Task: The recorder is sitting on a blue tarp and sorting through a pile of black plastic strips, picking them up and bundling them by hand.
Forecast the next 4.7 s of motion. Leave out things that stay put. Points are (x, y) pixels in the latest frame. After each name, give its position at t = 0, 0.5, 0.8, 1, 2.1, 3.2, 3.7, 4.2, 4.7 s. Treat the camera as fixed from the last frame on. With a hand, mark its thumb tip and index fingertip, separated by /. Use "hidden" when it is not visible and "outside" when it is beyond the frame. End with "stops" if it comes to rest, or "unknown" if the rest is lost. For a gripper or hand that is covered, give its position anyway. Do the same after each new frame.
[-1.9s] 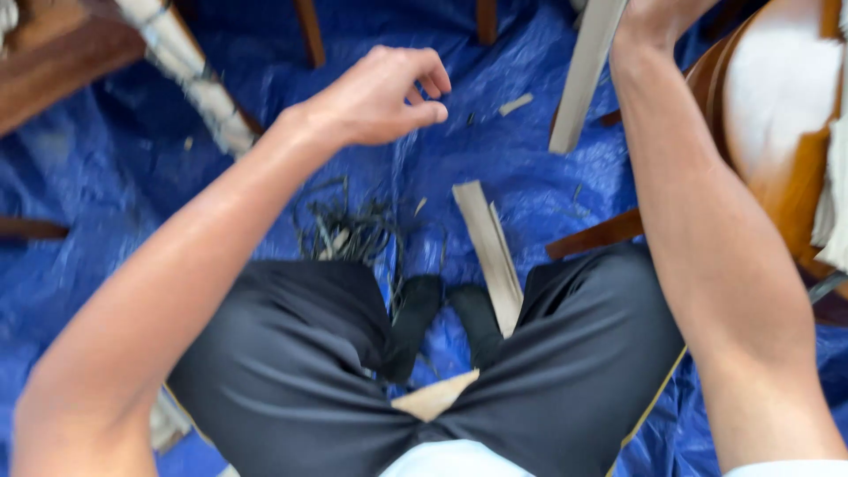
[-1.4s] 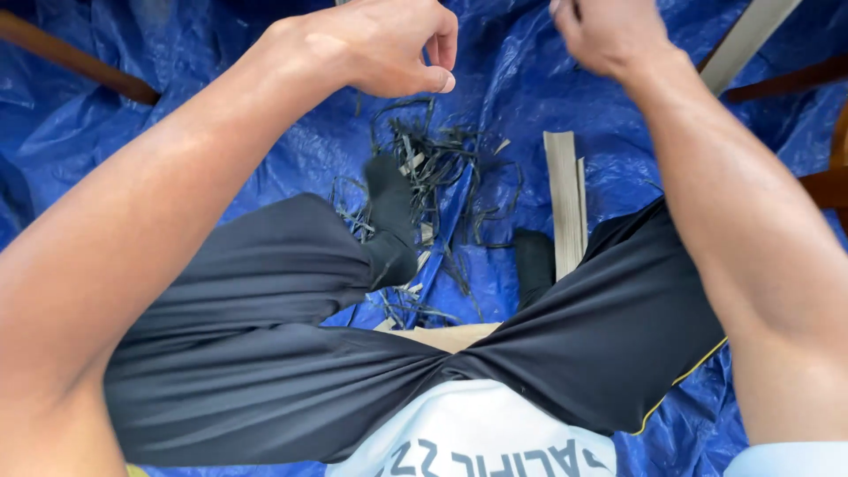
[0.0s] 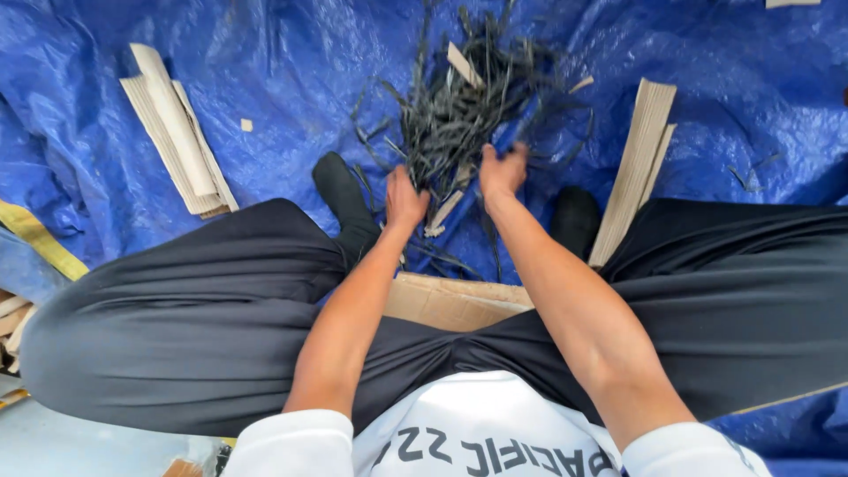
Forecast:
tangled pile of black plastic strips: (461, 113) (465, 104) (465, 104) (465, 104) (465, 104) (465, 104) (465, 104) (465, 104) (471, 134)
bundle of black plastic strips: hidden hidden hidden hidden (581, 65) (702, 98) (844, 67) (747, 74) (819, 57)
left hand: (431, 193)/(404, 165) (394, 166)/(375, 152) (420, 283)/(405, 256) (441, 278)/(424, 261) (424, 117)/(433, 120) (607, 180)/(591, 174) (594, 240)/(593, 194) outside (461, 168)/(457, 137)
right hand: (494, 148)/(537, 149) (502, 173)/(538, 167) (429, 285)/(475, 257) (450, 279)/(465, 266) (558, 89)/(557, 133) outside outside/(818, 15) (733, 42)/(664, 103) (789, 23)/(728, 95)

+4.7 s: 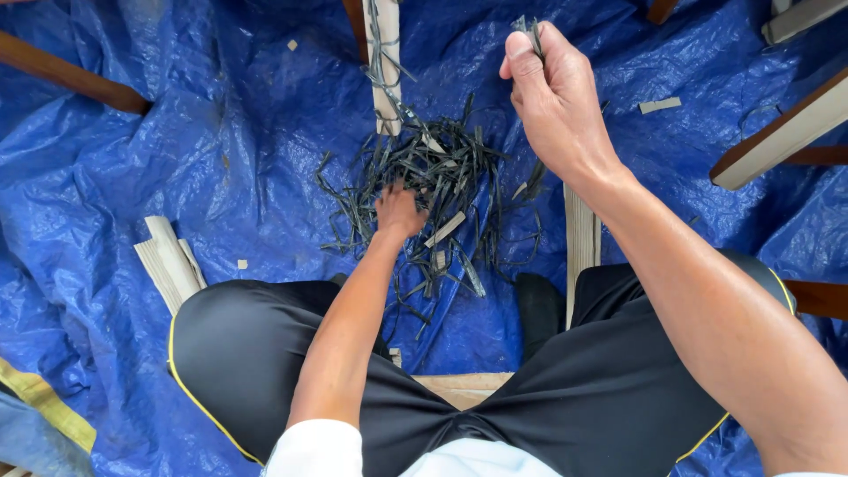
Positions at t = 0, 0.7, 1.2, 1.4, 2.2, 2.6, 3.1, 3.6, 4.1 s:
tangled pile of black plastic strips: (427, 183) (418, 206) (418, 206) (418, 206) (430, 200) (424, 189) (432, 181) (451, 171) (467, 167)
bundle of black plastic strips: (533, 50) (476, 91) (481, 89) (471, 89) (521, 64) (536, 69) (543, 68) (577, 71) (647, 60)
left hand: (425, 212)/(417, 190) (461, 112)/(466, 118) (419, 72)/(416, 64) (455, 109)/(449, 95) (449, 167)/(447, 157) (405, 200)/(360, 156) (428, 207)/(373, 155) (459, 194)/(425, 175) (474, 227)/(449, 190)
right hand: (512, 39)/(513, 75) (470, 88)/(459, 99) (469, 80)/(463, 93) (457, 80)/(445, 95) (501, 65)/(528, 104) (519, 68)/(539, 114) (522, 66)/(553, 111) (558, 67)/(579, 100) (624, 52)/(643, 86)

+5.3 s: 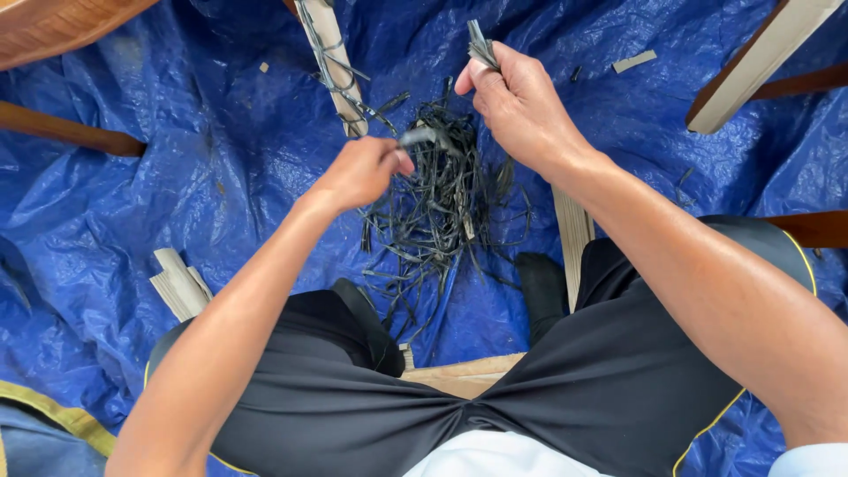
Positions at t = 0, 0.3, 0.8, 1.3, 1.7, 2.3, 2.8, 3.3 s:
tangled pile of black plastic strips: (431, 192) (431, 192) (431, 192) (431, 192) (431, 192) (438, 193) (436, 190) (416, 181)
bundle of black plastic strips: (486, 60) (460, 73) (485, 42) (505, 54) (482, 73) (563, 93) (581, 79) (546, 54)
left hand: (400, 159)/(404, 166) (381, 103)/(405, 126) (434, 159)/(443, 180) (453, 183)/(464, 185) (501, 135)/(494, 88) (464, 173)/(460, 147) (493, 148)/(484, 128) (507, 120)/(515, 94)
right hand: (473, 64)/(464, 92) (438, 82)/(436, 99) (465, 25)/(454, 72) outside/(496, 49) outside/(480, 55) outside/(576, 41) outside/(570, 39) outside/(532, 14)

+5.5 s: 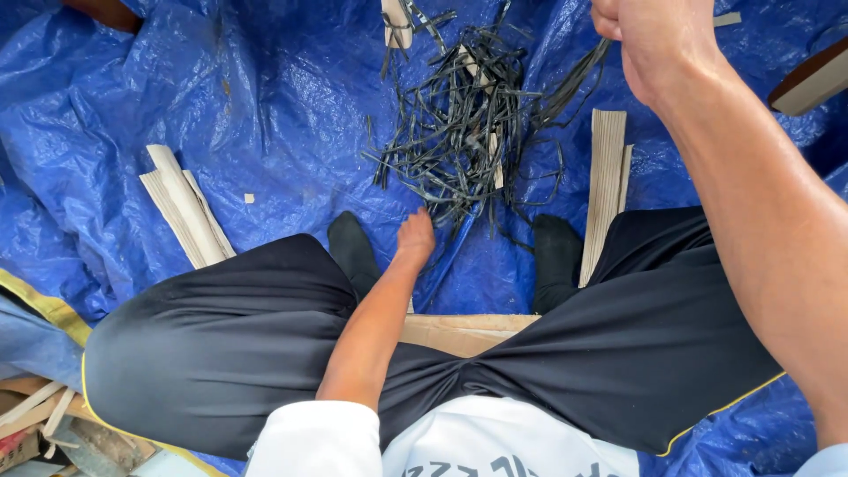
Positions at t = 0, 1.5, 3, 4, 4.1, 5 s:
bundle of black plastic strips: hidden outside (505, 2) (481, 11) (481, 12) outside
left hand: (430, 228)/(421, 209) (347, 130)/(354, 122) outside outside outside outside

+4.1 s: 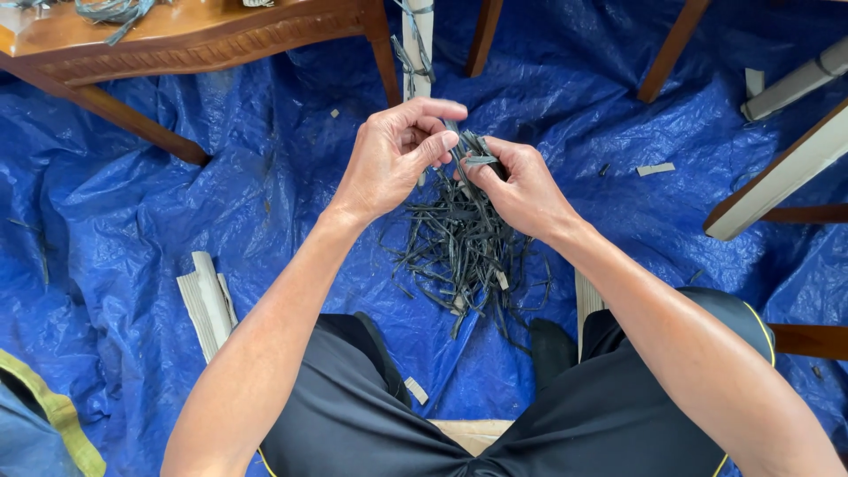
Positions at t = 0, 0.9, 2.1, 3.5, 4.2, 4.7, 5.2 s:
bundle of black plastic strips: (472, 156) (486, 134) (508, 134) (541, 138) (547, 104) (499, 135) (498, 139)
left hand: (455, 138)/(460, 112) (465, 131)/(470, 119) (425, 208)/(436, 208) (454, 117)/(466, 139) (472, 150)/(478, 147) (482, 114)/(471, 118) (492, 119)/(484, 110)
right hand: (467, 162)/(456, 165) (471, 145)/(473, 162) (491, 133)/(485, 149) (541, 95)/(516, 139) (526, 102)/(519, 125) (484, 131)/(468, 133) (504, 116)/(487, 159)

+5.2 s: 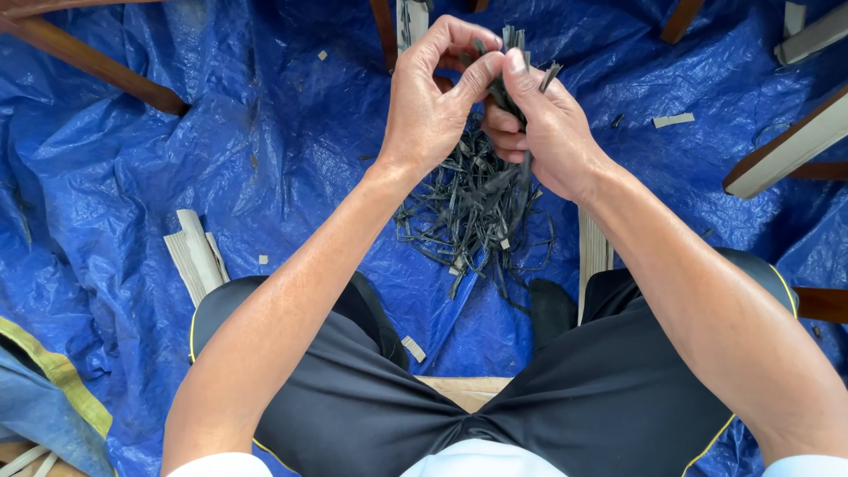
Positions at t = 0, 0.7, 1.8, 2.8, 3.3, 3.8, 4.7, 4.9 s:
bundle of black plastic strips: (510, 82) (507, 90) (507, 92) (504, 94) (507, 91) (500, 81) (499, 106) (496, 105)
left hand: (503, 58)/(495, 48) (500, 89)/(487, 71) (499, 101)/(502, 64) (488, 72)/(478, 63) (483, 68)/(465, 56) (482, 69)/(474, 48) (507, 118)/(497, 92) (498, 92)/(483, 84)
right hand: (519, 53)/(497, 107) (536, 60)/(506, 117) (565, 34)/(479, 113) (549, 50)/(480, 123) (555, 48)/(486, 123) (508, 76)/(478, 119) (458, 123)/(451, 108) (458, 119)/(463, 121)

